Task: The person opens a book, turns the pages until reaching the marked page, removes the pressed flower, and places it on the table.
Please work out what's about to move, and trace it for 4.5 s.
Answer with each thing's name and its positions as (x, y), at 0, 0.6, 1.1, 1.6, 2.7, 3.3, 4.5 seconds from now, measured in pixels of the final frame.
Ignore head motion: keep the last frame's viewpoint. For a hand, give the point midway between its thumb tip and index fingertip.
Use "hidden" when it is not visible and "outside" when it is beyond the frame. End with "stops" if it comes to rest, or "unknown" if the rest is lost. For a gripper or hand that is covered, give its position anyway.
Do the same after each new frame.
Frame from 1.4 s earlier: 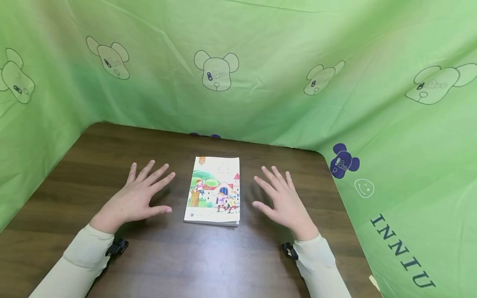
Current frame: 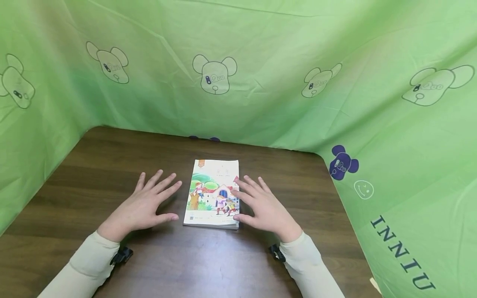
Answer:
illustrated paperback book: (213, 193) (213, 193) (214, 193) (213, 192) (213, 192) (211, 193) (195, 191)
left hand: (192, 200) (210, 210) (216, 211) unknown
right hand: (245, 204) (243, 209) (243, 216) (243, 219) (244, 203) (249, 203) (239, 214)

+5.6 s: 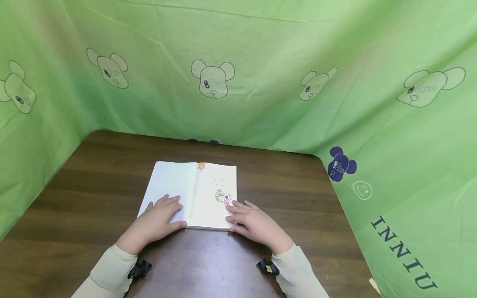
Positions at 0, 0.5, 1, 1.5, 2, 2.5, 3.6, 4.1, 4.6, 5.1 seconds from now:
left hand: (196, 216) (206, 216) (214, 223) (214, 221) (204, 197) (198, 193) (200, 203) (201, 208) (208, 213) (213, 220)
right hand: (242, 224) (244, 223) (244, 214) (246, 208) (245, 212) (240, 220) (240, 222) (240, 221) (243, 224) (243, 216)

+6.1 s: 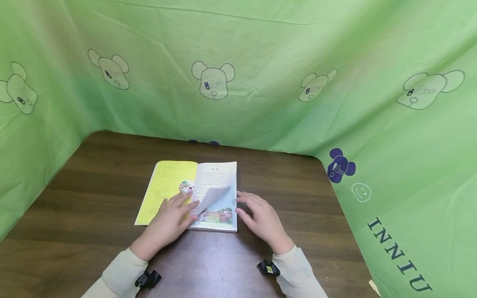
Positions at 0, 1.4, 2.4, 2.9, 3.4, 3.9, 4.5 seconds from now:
left hand: (210, 209) (203, 205) (198, 210) (203, 212) (208, 215) (213, 220) (213, 219)
right hand: (248, 206) (240, 222) (240, 223) (240, 223) (244, 226) (245, 225) (246, 221)

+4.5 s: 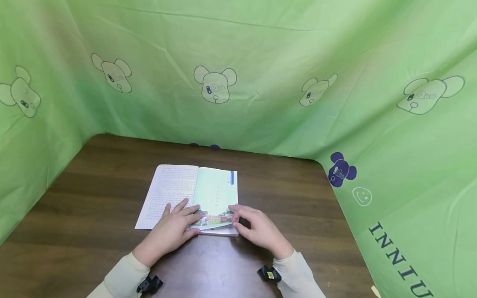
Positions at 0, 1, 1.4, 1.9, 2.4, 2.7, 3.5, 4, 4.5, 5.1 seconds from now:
left hand: (214, 222) (200, 201) (202, 203) (202, 205) (201, 209) (197, 212) (210, 223) (214, 228) (212, 220) (204, 199)

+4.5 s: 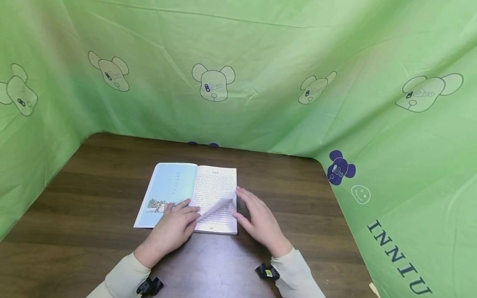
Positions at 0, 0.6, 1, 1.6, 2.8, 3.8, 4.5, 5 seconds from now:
left hand: (211, 219) (202, 198) (203, 202) (197, 208) (201, 211) (211, 222) (204, 201) (200, 199)
right hand: (247, 203) (241, 218) (239, 224) (239, 225) (244, 228) (243, 216) (244, 210) (239, 224)

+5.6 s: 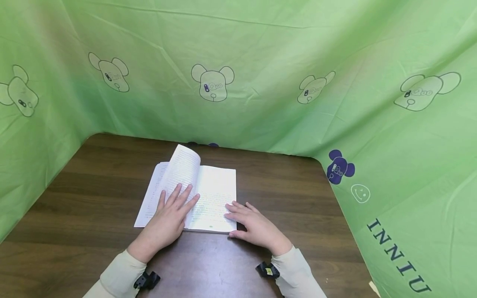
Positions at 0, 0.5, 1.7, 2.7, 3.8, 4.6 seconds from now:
left hand: (203, 206) (202, 209) (208, 219) (209, 219) (200, 201) (200, 207)

